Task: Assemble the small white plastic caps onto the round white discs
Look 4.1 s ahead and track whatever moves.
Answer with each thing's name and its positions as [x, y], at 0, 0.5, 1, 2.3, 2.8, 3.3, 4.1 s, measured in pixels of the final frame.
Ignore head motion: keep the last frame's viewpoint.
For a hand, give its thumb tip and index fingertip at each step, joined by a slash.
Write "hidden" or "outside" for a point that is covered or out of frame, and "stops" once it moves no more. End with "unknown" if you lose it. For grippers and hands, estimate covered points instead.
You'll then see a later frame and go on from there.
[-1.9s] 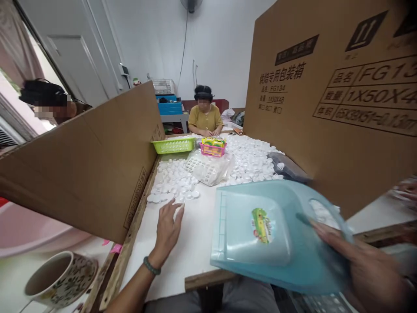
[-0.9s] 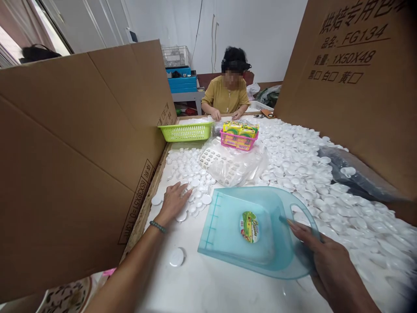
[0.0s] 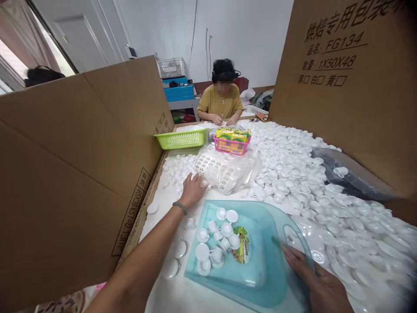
translucent blue plastic scoop: [246, 252] [250, 252] [246, 248] [244, 249] [247, 252] [238, 247] [212, 264]
bunch of assembled white discs: [217, 239] [219, 240] [213, 238] [215, 240] [217, 242] [206, 248] [190, 269]
left hand: [209, 185]/[206, 176] [184, 197]/[183, 190] [206, 222]/[207, 211] [189, 203]/[188, 201] [206, 201]/[208, 196] [168, 214]/[167, 207] [183, 233]/[182, 215]
right hand: [284, 254]/[281, 245] [284, 247]/[281, 240] [277, 242]/[277, 237] [278, 243]/[275, 237] [280, 249]/[278, 243] [267, 239]/[264, 233] [245, 254]/[243, 246]

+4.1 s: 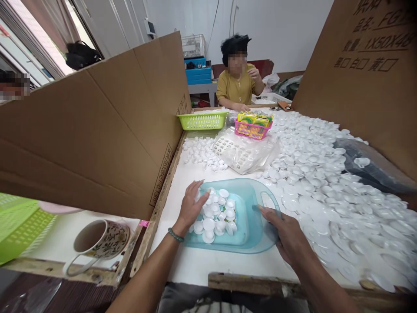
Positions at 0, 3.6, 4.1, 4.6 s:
translucent blue plastic scoop: [231, 216] hidden outside hidden

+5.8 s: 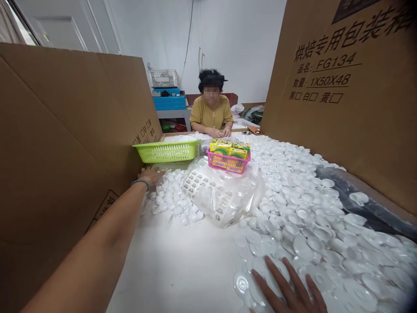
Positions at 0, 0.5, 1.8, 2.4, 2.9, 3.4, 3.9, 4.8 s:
pile of small white caps: [172, 203] [174, 210] [178, 256] stops
right hand: [259, 305]/[253, 274] [262, 303]/[253, 274] outside outside outside outside outside outside

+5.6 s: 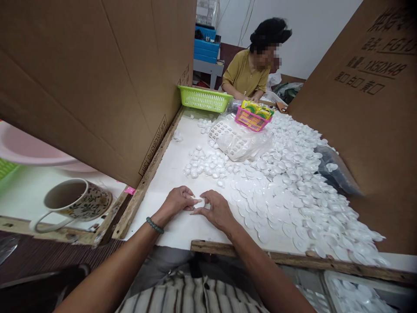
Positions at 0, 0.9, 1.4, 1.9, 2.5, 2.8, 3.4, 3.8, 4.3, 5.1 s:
round white plastic disc: [199, 203] [204, 203] [193, 200] [178, 184] stops
left hand: [202, 200]/[193, 195] [200, 206]/[195, 201] [192, 201]/[191, 193] [206, 196]/[204, 189] [204, 201]/[204, 190] [202, 198]/[201, 185] [200, 198]/[202, 185] [208, 198]/[206, 194] [208, 194]/[201, 193] [210, 198]/[201, 194]
right hand: [195, 210]/[199, 196] [197, 209]/[200, 202] [234, 201]/[231, 198] [228, 191]/[226, 187] [221, 185]/[220, 189] [211, 193]/[208, 196] [207, 197]/[203, 199] [210, 193]/[203, 192] [207, 201]/[205, 195] [204, 204]/[204, 192]

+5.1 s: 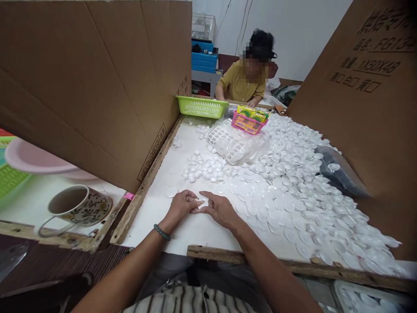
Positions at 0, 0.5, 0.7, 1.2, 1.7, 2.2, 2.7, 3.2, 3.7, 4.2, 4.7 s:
round white plastic disc: [202, 203] [203, 204] [197, 198] [189, 196] [181, 193] stops
round white plastic disc: hidden hidden hidden [195, 195] [210, 197] [208, 198] [205, 193] [212, 198] [213, 197] [211, 199] [214, 198]
left hand: [205, 202]/[197, 199] [205, 201]/[197, 200] [203, 201]/[197, 193] [195, 197]/[196, 190] [213, 201]/[209, 187] [210, 201]/[208, 189] [208, 194]/[206, 185] [214, 205]/[212, 184] [213, 203]/[212, 188] [211, 203]/[212, 188] [213, 201]/[213, 194]
right hand: [200, 209]/[200, 196] [200, 209]/[199, 200] [217, 186]/[217, 178] [227, 181]/[224, 179] [218, 190]/[215, 188] [219, 193]/[220, 191] [215, 197]/[206, 190] [219, 194]/[218, 198] [220, 194]/[219, 198] [219, 199]/[215, 204] [218, 195]/[217, 199]

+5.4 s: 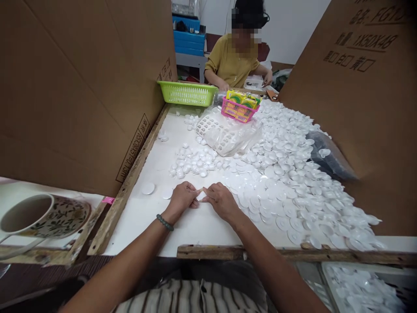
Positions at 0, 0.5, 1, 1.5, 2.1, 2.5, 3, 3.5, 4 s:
round white plastic disc: [201, 196] [203, 197] [204, 198] [189, 195] [171, 192] stops
round white plastic disc: hidden hidden hidden [205, 199] [204, 194] [202, 192] [193, 190] stops
left hand: [202, 191]/[195, 192] [204, 196]/[196, 193] [205, 195]/[197, 195] [208, 203]/[208, 194] [206, 199]/[203, 185] [204, 195]/[203, 183] [194, 192]/[194, 185] [194, 194]/[192, 180] [193, 195]/[190, 179]
right hand: [201, 199]/[200, 194] [199, 204]/[202, 193] [198, 202]/[203, 196] [223, 187]/[219, 183] [209, 186]/[206, 181] [207, 186]/[203, 181] [212, 185]/[209, 182] [199, 187]/[196, 191] [198, 191]/[192, 194]

